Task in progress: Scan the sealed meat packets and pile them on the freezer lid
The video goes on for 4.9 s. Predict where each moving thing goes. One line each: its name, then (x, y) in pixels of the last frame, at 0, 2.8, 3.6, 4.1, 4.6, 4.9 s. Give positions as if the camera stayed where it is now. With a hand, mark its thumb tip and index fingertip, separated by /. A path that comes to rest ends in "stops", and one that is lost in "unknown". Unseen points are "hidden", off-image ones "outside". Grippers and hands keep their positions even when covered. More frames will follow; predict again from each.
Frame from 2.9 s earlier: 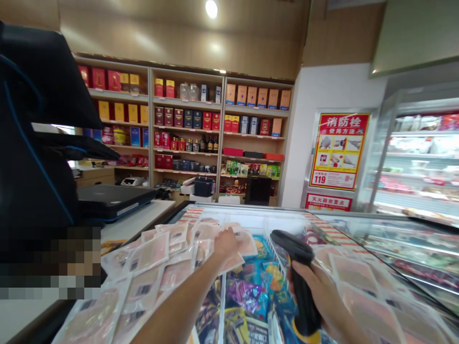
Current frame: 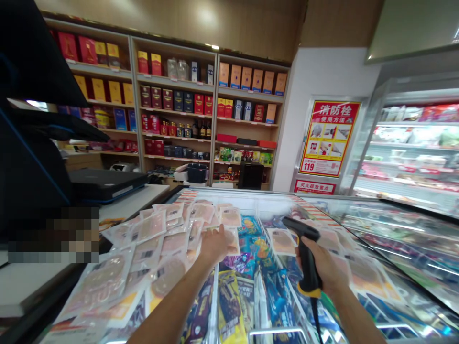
black and yellow barcode scanner: (307, 254) (333, 252) (301, 255) (282, 260) (286, 253) (328, 252)
sealed meat packet: (227, 242) (285, 242) stops
sealed meat packet: (230, 217) (232, 214) (233, 230) (234, 226) (234, 222) (258, 231)
left hand: (233, 244)/(221, 226) (246, 226)/(239, 215) (233, 236)/(223, 224) unknown
right hand: (300, 238)/(299, 247) (330, 239)/(327, 244) (295, 240)/(292, 247) (277, 240)/(272, 251) (282, 236)/(275, 243) (323, 238)/(318, 242)

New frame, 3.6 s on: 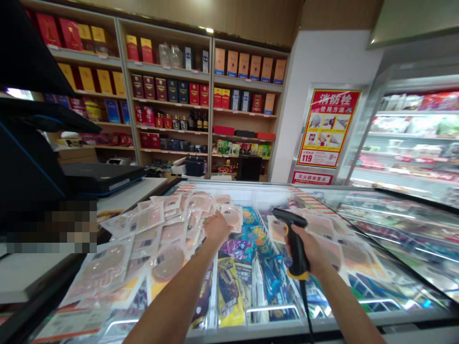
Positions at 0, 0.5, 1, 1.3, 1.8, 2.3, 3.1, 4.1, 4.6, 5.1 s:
black and yellow barcode scanner: (296, 241) (277, 245) (281, 238) (322, 237) (347, 246) (343, 246) (276, 248) (300, 239) (328, 248) (333, 249)
sealed meat packet: (231, 219) (231, 215) (232, 211) (255, 220) (282, 225) stops
sealed meat packet: hidden hidden hidden (230, 214) (230, 214) (230, 214) hidden (241, 225) (268, 243) (271, 246)
right hand: (291, 227)/(288, 233) (273, 227)/(268, 237) (277, 222)/(271, 229) (317, 224)/(313, 228) (343, 232)/(338, 236) (339, 233)/(335, 238) (272, 231)/(267, 242) (294, 224)/(291, 231) (321, 234)/(317, 238) (327, 236)/(324, 239)

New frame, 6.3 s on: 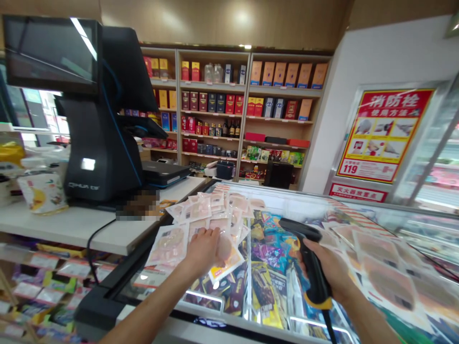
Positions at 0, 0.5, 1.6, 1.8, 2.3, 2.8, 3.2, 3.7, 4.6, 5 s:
black and yellow barcode scanner: (310, 260) (316, 262) (321, 261) (323, 260) (326, 260) (330, 263) (358, 254) (415, 269) (339, 253) (313, 256)
sealed meat packet: (224, 254) (231, 245) (239, 233) (239, 233) (245, 223) (271, 221) (281, 224) (321, 239) stops
sealed meat packet: (169, 245) (169, 245) (201, 233) (203, 235) (207, 234) stops
left hand: (222, 265)/(219, 233) (228, 251)/(221, 225) (220, 235)/(211, 219) (211, 242)/(201, 227) (240, 229)/(241, 218) (264, 226)/(267, 218) (275, 228)/(277, 219) (317, 245)/(313, 233) (235, 235)/(230, 223) (237, 241)/(227, 219)
right hand: (301, 241)/(299, 253) (308, 242)/(304, 247) (314, 242)/(309, 247) (316, 241)/(309, 246) (320, 240)/(314, 247) (324, 240)/(315, 249) (353, 236)/(345, 242) (407, 251)/(400, 254) (333, 236)/(329, 243) (307, 236)/(303, 249)

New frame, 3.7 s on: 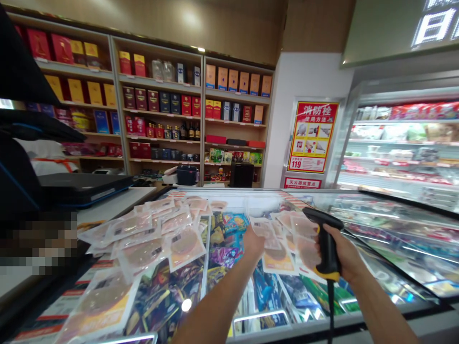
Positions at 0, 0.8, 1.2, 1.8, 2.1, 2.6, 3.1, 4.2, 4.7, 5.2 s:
black and yellow barcode scanner: (326, 242) (274, 243) (252, 253) (243, 262) (244, 262) (275, 245) (328, 241) (244, 238) (136, 237) (141, 248)
sealed meat packet: (184, 245) (188, 246) (191, 243) (198, 231) (200, 227) (215, 226) (267, 227) hidden hidden hidden
sealed meat packet: hidden hidden hidden hidden hidden hidden (193, 230) (193, 230) (196, 230) (202, 228)
left hand: (263, 239)/(260, 227) (178, 249)/(174, 236) (183, 255)/(172, 232) (185, 238)/(180, 215) (189, 236)/(186, 214) (211, 227)/(205, 207) (260, 225)/(260, 212) (239, 222)/(249, 227) (139, 220)/(149, 233) (145, 235)/(155, 236)
right hand: (321, 228)/(318, 232) (269, 228)/(267, 235) (246, 234)/(244, 248) (237, 241)/(234, 259) (240, 240)/(236, 259) (270, 228)/(265, 234) (322, 227)/(317, 231) (241, 222)/(237, 228) (203, 221)/(205, 223) (210, 220)/(208, 223)

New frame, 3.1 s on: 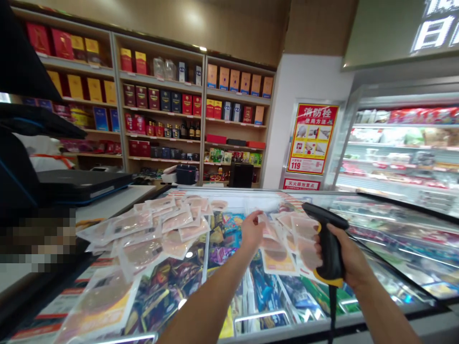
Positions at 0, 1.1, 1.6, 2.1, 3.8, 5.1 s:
black and yellow barcode scanner: (329, 242) (245, 238) (137, 235) (142, 246) (171, 250) (150, 252)
sealed meat packet: (194, 229) (194, 229) (196, 229) (202, 228) (243, 214) (263, 224)
left hand: (261, 225)/(261, 212) (241, 222)/(250, 227) (140, 219)/(150, 231) (147, 233)/(156, 235) (181, 233)/(190, 238) (159, 234)/(161, 249)
right hand: (324, 227)/(318, 231) (242, 221)/(238, 228) (204, 220)/(205, 222) (211, 220)/(208, 223) (249, 217)/(249, 213) (257, 210)/(257, 207)

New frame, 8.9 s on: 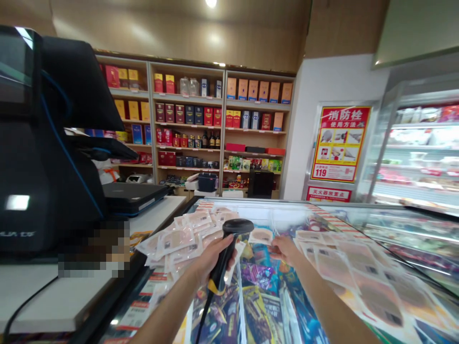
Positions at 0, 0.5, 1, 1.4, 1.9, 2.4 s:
black and yellow barcode scanner: (227, 251) (221, 253) (223, 253) (229, 259) (216, 249) (198, 243)
sealed meat packet: (261, 235) (254, 235) (263, 229) (271, 225) (287, 218) (316, 232)
left hand: (233, 234)/(237, 244) (226, 237)/(230, 247) (229, 240)/(230, 250) (236, 246)/(239, 255) (224, 235)/(225, 243) (207, 229)/(208, 236)
right hand: (271, 243)/(271, 241) (263, 235)/(267, 238) unknown

